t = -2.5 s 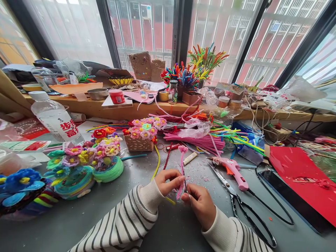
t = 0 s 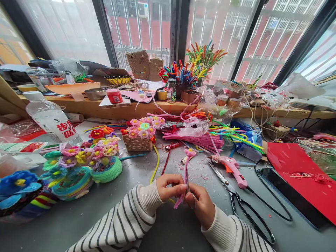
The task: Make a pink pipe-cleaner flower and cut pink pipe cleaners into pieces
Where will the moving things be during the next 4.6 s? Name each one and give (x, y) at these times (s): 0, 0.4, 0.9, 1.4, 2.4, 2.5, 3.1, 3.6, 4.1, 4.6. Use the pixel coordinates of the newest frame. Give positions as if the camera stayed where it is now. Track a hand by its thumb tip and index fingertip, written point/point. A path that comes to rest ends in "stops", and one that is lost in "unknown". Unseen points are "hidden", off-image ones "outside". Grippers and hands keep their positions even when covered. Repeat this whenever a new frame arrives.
pink pipe-cleaner flower with stem: (186, 175) (185, 174) (184, 174) (187, 177) (186, 177) (187, 177) (185, 181) (182, 185) stops
left hand: (187, 187)/(181, 197) (186, 186)/(181, 196) (187, 186)/(181, 195) (188, 189)/(183, 199) (189, 188)/(184, 199) (188, 188)/(183, 199) (187, 183)/(183, 188) (184, 177)/(180, 183) (184, 177)/(180, 182) (183, 174)/(180, 178)

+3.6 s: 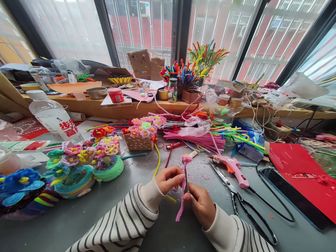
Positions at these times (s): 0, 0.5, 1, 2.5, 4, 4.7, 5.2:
pink pipe-cleaner flower with stem: (184, 184) (183, 184) (182, 182) (179, 165) (169, 162) stops
small metal scissors: (187, 189) (187, 189) (186, 189) (188, 186) (179, 197) (184, 196) (181, 195)
left hand: (186, 176)/(182, 183) (185, 176)/(181, 181) (185, 173)/(182, 178) (183, 170)/(181, 172) (173, 162)/(169, 160) stops
right hand: (185, 195)/(187, 203) (187, 196)/(186, 203) (185, 195)/(187, 203) (180, 193)/(184, 200) (180, 215)/(176, 217) (177, 205)/(190, 211) (184, 211)/(178, 219)

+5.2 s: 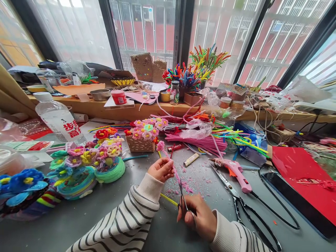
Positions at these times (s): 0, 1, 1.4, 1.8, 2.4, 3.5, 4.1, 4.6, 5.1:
left hand: (175, 163)/(169, 162) (175, 163)/(170, 163) (172, 162)/(168, 162) (174, 162)/(169, 162) (177, 166)/(172, 165) (175, 163)/(171, 163) (177, 167)/(174, 166) (172, 162)/(169, 161) (178, 167)/(175, 167)
right hand: (186, 215)/(180, 223) (186, 212)/(183, 222) (183, 209)/(189, 218) (188, 212)/(182, 220) (184, 220)/(186, 225) (185, 209)/(187, 216) (184, 220)/(185, 222) (185, 213)/(186, 219) (185, 220)/(183, 224)

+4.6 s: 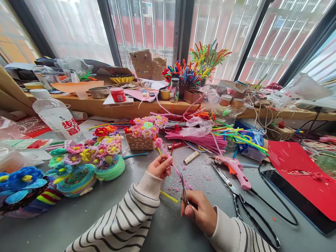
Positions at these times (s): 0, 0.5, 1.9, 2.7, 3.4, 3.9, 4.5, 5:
small metal scissors: (185, 194) (182, 196) (183, 196) (184, 194) (184, 195) (183, 196) (184, 194) (182, 200)
left hand: (172, 160)/(169, 159) (178, 165)/(175, 165) (180, 166)/(176, 166) (174, 162)/(170, 164) (176, 164)/(172, 165) (175, 164)/(170, 166) (175, 164)/(173, 167) (175, 165)/(175, 167)
right hand: (185, 210)/(186, 215) (185, 217)/(183, 220) (187, 215)/(184, 221) (182, 205)/(189, 212) (179, 204)/(191, 210) (180, 208)/(188, 213) (182, 204)/(188, 213) (174, 215)/(187, 215)

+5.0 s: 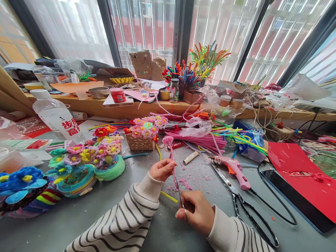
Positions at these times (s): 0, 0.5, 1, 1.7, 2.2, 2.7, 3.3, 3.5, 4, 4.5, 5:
pink pipe-cleaner flower with stem: (173, 160) (174, 161) (172, 160) (175, 162) (178, 159) (200, 176) (185, 162) (185, 164) (185, 163) (186, 164) (183, 164)
small metal scissors: (181, 200) (180, 197) (184, 190) (192, 186) (195, 180) (205, 174) (187, 186) stops
left hand: (175, 165)/(175, 167) (175, 165)/(176, 166) (175, 162)/(174, 164) (179, 165)/(176, 168) (184, 172)/(181, 167) (192, 198)/(190, 195) (186, 174)/(182, 178) (187, 178)/(183, 181) (188, 180)/(182, 186) stops
right hand: (174, 215)/(187, 215) (171, 210)/(188, 213) (175, 200)/(191, 207) (183, 188)/(182, 192) (187, 183)/(186, 188) (197, 177)/(195, 181) (189, 198)/(179, 204) (189, 201)/(178, 205) (186, 196)/(183, 207) (190, 196)/(182, 211) (186, 196)/(186, 210)

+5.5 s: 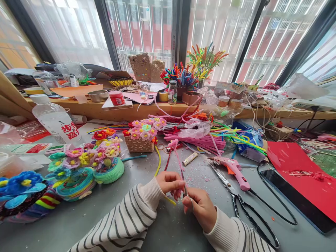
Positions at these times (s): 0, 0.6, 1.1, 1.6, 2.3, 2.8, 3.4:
pink pipe-cleaner flower with stem: (180, 166) (181, 164) (184, 168) (185, 166) (185, 166) (187, 163) (188, 163)
left hand: (187, 182)/(181, 190) (187, 182)/(183, 188) (188, 187)/(183, 192) (187, 185)/(183, 190) (188, 185)/(184, 192) (184, 175)/(184, 185) (186, 182)/(183, 193)
right hand: (185, 198)/(183, 212) (183, 196)/(190, 209) (188, 196)/(183, 210) (189, 194)/(183, 209) (186, 192)/(187, 206) (189, 192)/(183, 206) (186, 194)/(181, 206)

